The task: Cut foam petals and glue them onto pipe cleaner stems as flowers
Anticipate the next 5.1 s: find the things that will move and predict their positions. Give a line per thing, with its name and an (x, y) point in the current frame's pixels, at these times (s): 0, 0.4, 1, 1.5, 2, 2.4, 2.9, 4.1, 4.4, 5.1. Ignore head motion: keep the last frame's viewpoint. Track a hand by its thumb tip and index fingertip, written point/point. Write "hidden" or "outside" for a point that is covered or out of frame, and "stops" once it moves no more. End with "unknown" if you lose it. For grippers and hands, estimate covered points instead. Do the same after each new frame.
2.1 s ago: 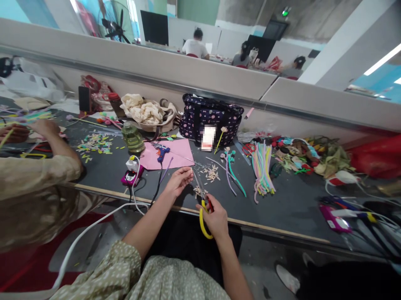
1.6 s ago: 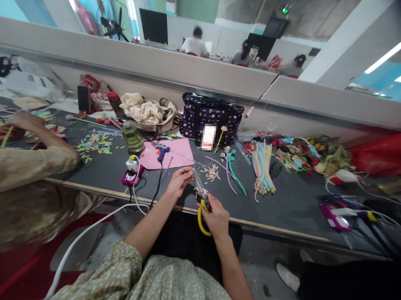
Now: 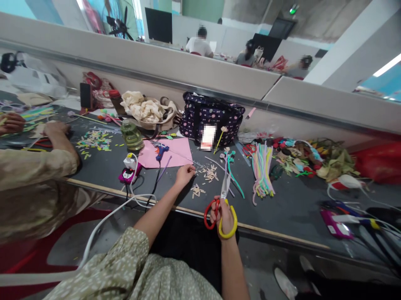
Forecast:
scissors with yellow and red handles: (222, 203) (227, 206) (219, 206) (218, 205) (216, 204) (206, 203) (205, 202) (205, 198) (203, 201) (201, 200)
small beige foam petal: (195, 170) (205, 170) hidden hidden hidden hidden hidden hidden hidden hidden
small beige foam petal: hidden hidden hidden (200, 187) (200, 176) (199, 171) (199, 171) (194, 170) stops
left hand: (195, 173)/(195, 170) (204, 171)/(204, 171) (196, 186)/(198, 187) (198, 187)/(200, 187) (201, 177)/(199, 177) (199, 173)/(198, 171) (199, 174)/(198, 172) (194, 172)/(192, 170) stops
right hand: (223, 199)/(217, 198) (223, 203)/(220, 202) (215, 204)/(212, 202) (214, 204)/(211, 202) (210, 204)/(210, 201) (203, 207)/(209, 197) (202, 207)/(207, 196) (204, 203)/(208, 193) (199, 204)/(206, 195) (198, 205)/(205, 196)

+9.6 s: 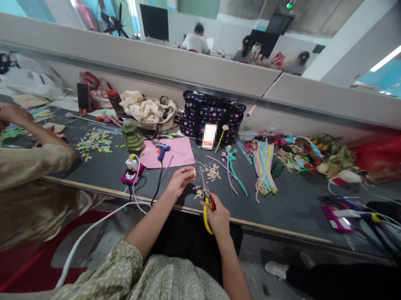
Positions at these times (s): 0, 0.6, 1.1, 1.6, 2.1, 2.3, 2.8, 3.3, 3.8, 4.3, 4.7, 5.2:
scissors with yellow and red handles: (207, 197) (206, 198) (208, 197) (206, 198) (206, 197) (209, 197) (208, 199) (208, 198) (208, 197) (212, 196) (212, 197) (229, 198)
right hand: (204, 202)/(209, 194) (202, 204)/(209, 196) (204, 204)/(212, 196) (201, 204)/(208, 196) (202, 203)/(209, 194) (204, 204)/(212, 195) (202, 204)/(210, 194) (203, 203)/(211, 193) (204, 203)/(211, 193) (207, 200)/(213, 194) (209, 202)/(213, 197) (224, 198)/(227, 195)

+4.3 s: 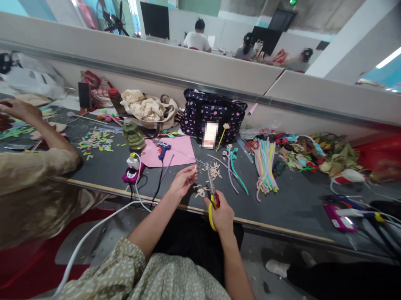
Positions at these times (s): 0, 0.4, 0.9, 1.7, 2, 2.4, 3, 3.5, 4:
scissors with yellow and red handles: (212, 195) (212, 196) (229, 197) (229, 196) (230, 197) (222, 196) (214, 186) (213, 185) (212, 185)
small beige foam petal: hidden hidden hidden hidden (207, 179) (203, 166) (204, 163) stops
left hand: (197, 171)/(196, 167) (197, 171)/(197, 166) (200, 173)/(199, 170) (206, 182)/(207, 182) (206, 179)/(207, 179) (203, 168)/(202, 165) (204, 165)/(203, 163) stops
right hand: (207, 199)/(214, 192) (209, 201)/(213, 196) (225, 197)/(227, 194) (225, 198)/(227, 194) (225, 199)/(226, 194) (217, 198)/(224, 192) (213, 190)/(219, 183) (210, 190)/(216, 182) (209, 189)/(216, 181)

